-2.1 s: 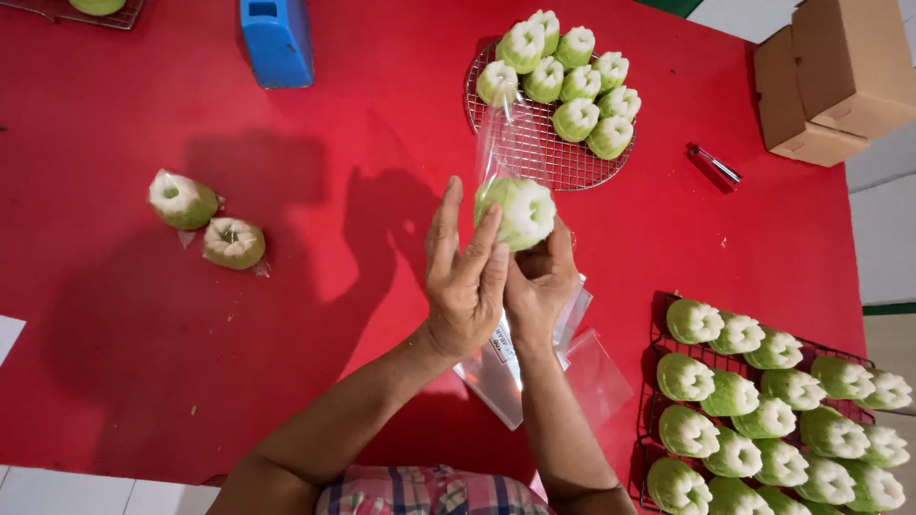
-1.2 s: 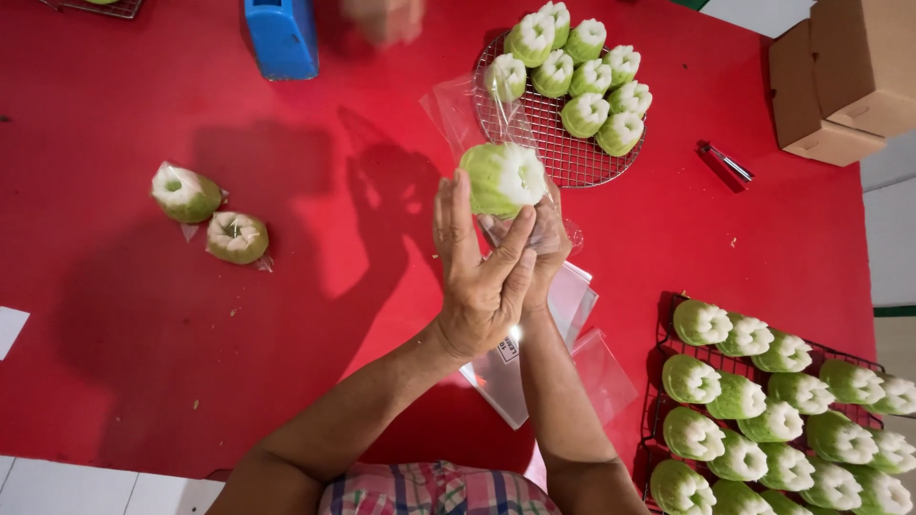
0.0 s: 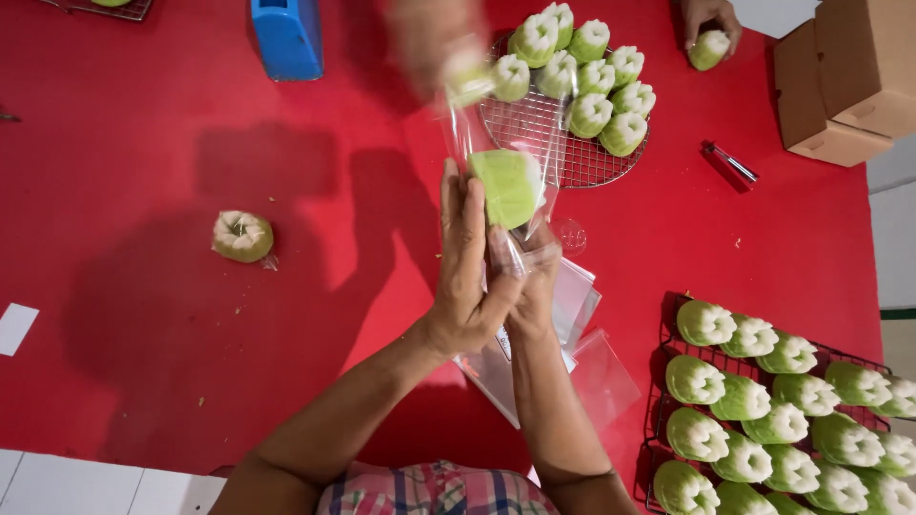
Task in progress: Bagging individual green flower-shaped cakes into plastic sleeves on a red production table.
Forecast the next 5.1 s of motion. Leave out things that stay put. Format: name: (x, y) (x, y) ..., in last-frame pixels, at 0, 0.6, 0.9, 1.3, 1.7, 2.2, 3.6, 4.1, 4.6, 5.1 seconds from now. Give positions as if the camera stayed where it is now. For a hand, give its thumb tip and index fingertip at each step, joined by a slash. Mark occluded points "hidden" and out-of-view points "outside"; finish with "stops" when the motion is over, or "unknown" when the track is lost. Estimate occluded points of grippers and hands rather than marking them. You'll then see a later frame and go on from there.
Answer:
green and white flower cake: (507, 187) (512, 181) (505, 180) (447, 219) (492, 204) (500, 191) (479, 193) (439, 217) (453, 210) (454, 191)
clear plastic sleeve: (507, 160) (505, 159) (491, 170) (454, 223) (494, 201) (500, 181) (484, 190) (455, 222) (457, 208) (459, 186)
left hand: (515, 256)/(474, 183) (500, 251)/(497, 201) (510, 263)/(510, 221) (369, 178)/(410, 143) (515, 264)/(421, 155) (507, 246)/(485, 188) (517, 256)/(470, 210) (388, 172)/(413, 168) (425, 169)/(429, 170) (516, 250)/(428, 173)
right hand: (487, 246)/(514, 206) (501, 227)/(501, 227) (532, 241)/(514, 226) (436, 265)/(478, 203) (465, 240)/(528, 198) (481, 232)/(531, 184) (468, 230)/(487, 192) (427, 252)/(463, 200) (433, 232)/(481, 194) (451, 222)/(485, 184)

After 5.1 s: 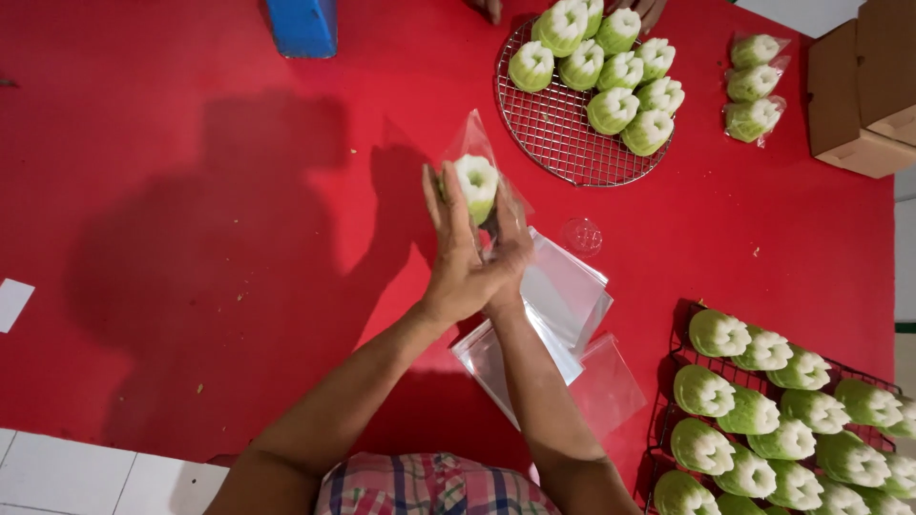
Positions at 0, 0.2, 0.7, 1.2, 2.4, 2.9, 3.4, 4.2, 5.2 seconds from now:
green and white flower cake: (472, 187) (452, 161) (394, 92) (407, 95) hidden hidden hidden hidden hidden
clear plastic sleeve: (478, 183) (456, 159) (394, 95) (408, 102) hidden hidden hidden hidden hidden
clear plastic sleeve: hidden hidden hidden hidden (598, 369) (549, 340) (507, 406) (457, 360) (281, 401)
left hand: (535, 254)/(447, 168) (454, 176)/(416, 136) (383, 79)/(363, 73) (397, 83)/(369, 79) (592, 409)/(587, 350) (534, 359)/(526, 357) (517, 383)/(494, 390) (440, 360)/(420, 354) (277, 389)/(274, 338)
right hand: (467, 220)/(505, 181) (438, 196)/(472, 146) (401, 138)/(412, 87) (434, 142)/(437, 128) (612, 376)/(611, 376) (561, 369)/(600, 303) (542, 373)/(545, 348) (493, 377)/(492, 372) (335, 459)/(338, 463)

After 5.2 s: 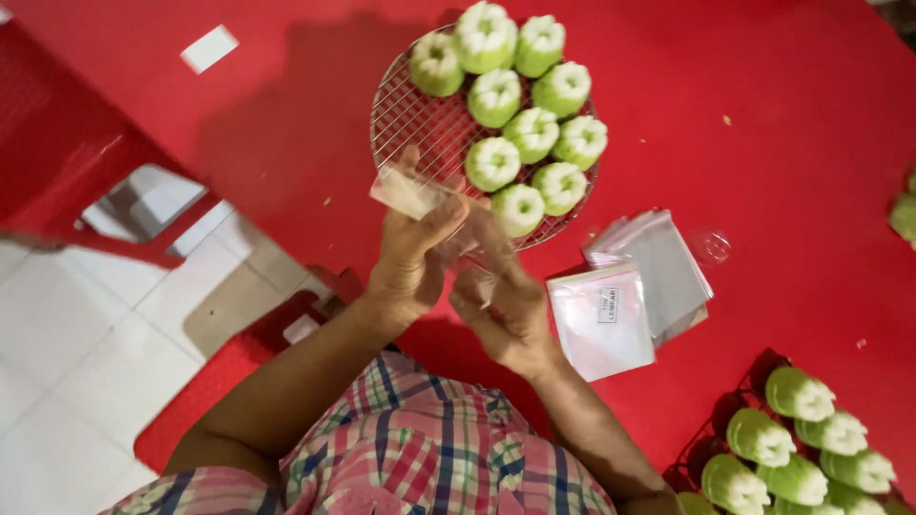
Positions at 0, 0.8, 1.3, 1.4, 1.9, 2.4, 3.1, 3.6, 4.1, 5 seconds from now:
green and white flower cake: (517, 210) (517, 210) (517, 210) (517, 210) (524, 207) (445, 282) (458, 269) (462, 260) (473, 267) (527, 303)
clear plastic sleeve: (437, 217) (381, 101) (376, 119) (385, 128) (410, 157) (440, 177) (463, 183) (466, 180) (494, 208) (535, 254)
left hand: (453, 198)/(453, 160) (391, 68)/(385, 51) (385, 62)/(398, 54) (384, 67)/(411, 61) (408, 90)/(437, 93) (413, 107)/(457, 85) (450, 154)/(478, 121) (462, 152)/(477, 110) (501, 183)/(496, 124) (549, 308)/(562, 184)
right hand: (451, 295)/(452, 300) (356, 180)/(359, 139) (497, 228)/(552, 218) (495, 226)/(557, 220) (504, 209)/(550, 213) (423, 296)/(472, 273) (432, 268)/(492, 262) (436, 260)/(499, 256) (441, 273)/(512, 268) (492, 293)/(560, 302)

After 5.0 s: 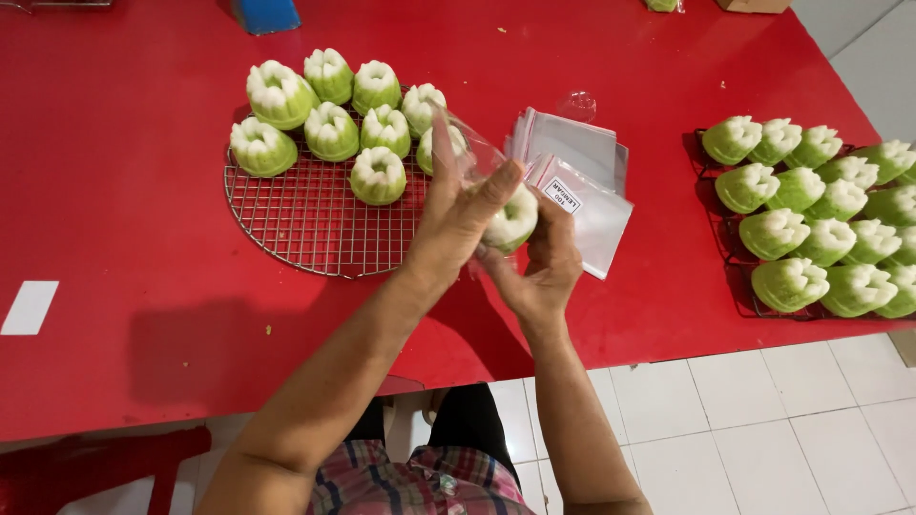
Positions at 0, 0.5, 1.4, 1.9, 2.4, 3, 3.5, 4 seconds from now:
green and white flower cake: (505, 216) (521, 209) (511, 194) (507, 180) (486, 177) (477, 171) (478, 167) (473, 182)
clear plastic sleeve: (472, 164) (500, 144) (500, 151) (500, 149) (484, 151) (475, 147) (479, 149) (482, 164)
left hand: (525, 164)/(438, 112) (535, 246)/(489, 160) (522, 237)/(537, 187) (526, 244)/(544, 200) (505, 236)/(520, 192) (497, 237)/(508, 189) (503, 235)/(516, 191) (452, 243)/(359, 184)
right hand: (473, 247)/(528, 197) (500, 242)/(544, 194) (506, 233)/(543, 190) (490, 217)/(538, 181) (473, 210)/(517, 177) (469, 206)/(511, 177) (473, 198)/(510, 171) (482, 224)/(497, 192)

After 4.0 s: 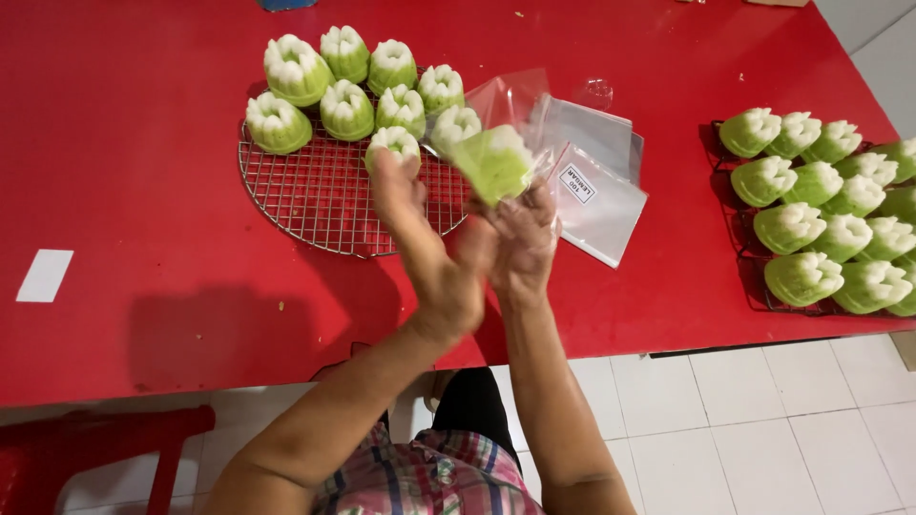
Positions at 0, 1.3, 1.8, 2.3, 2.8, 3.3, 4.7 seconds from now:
green and white flower cake: (492, 163) (452, 151) (410, 176) (399, 175) (437, 152) (458, 73) outside
clear plastic sleeve: (501, 146) (463, 140) (422, 184) (421, 173) (447, 160) (455, 70) outside
left hand: (475, 220)/(381, 159) (519, 224)/(488, 156) (377, 160)/(349, 110) (361, 114)/(381, 109) (385, 93)/(415, 106) (480, 140)/(428, 82) outside
right hand: (499, 206)/(515, 175) (504, 204)/(471, 158) (405, 218)/(452, 144) (404, 217)/(430, 141) (420, 193)/(467, 127) (458, 134)/(486, 83) (446, 47)/outside

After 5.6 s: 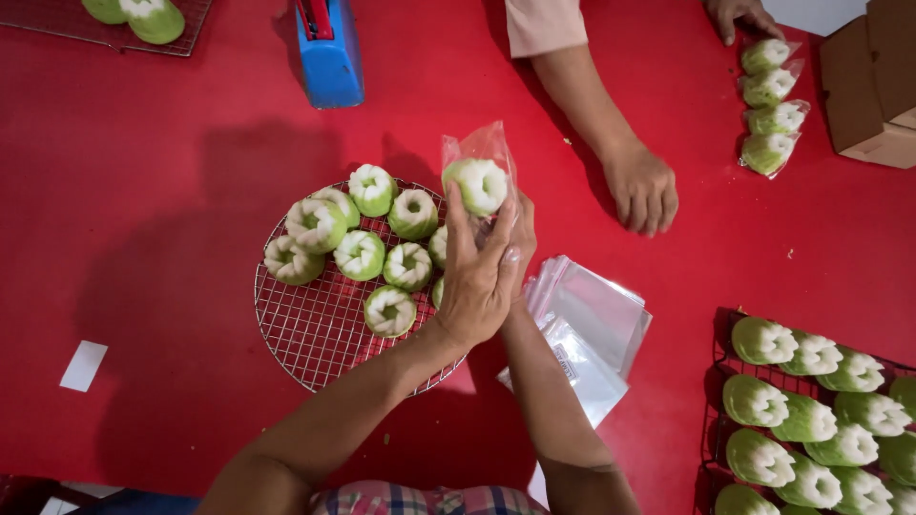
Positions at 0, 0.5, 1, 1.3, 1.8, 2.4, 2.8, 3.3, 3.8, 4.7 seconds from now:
green and white flower cake: (475, 187) (492, 152) (471, 149) (495, 92) (470, 102) (517, 161) stops
clear plastic sleeve: (478, 177) (501, 138) (476, 142) (502, 88) (473, 102) (519, 168) stops
clear plastic sleeve: hidden hidden hidden hidden hidden hidden hidden (579, 319) (611, 315) (575, 357)
left hand: (510, 246)/(515, 202) (532, 208)/(484, 149) (466, 124)/(419, 123) (432, 90)/(420, 86) (412, 118)/(432, 129) (490, 182)/(499, 185) (524, 266)/(524, 260) (541, 401)/(532, 369) (583, 354)/(537, 304) (547, 368)/(530, 372)
right hand: (472, 213)/(498, 184) (482, 186)/(499, 161) (456, 181)/(488, 140) (492, 111)/(502, 92) (470, 128)/(491, 91) (543, 193)/(537, 169) (598, 292)/(607, 266) (591, 326)/(599, 304) (634, 344)/(626, 343) (574, 375)/(577, 370)

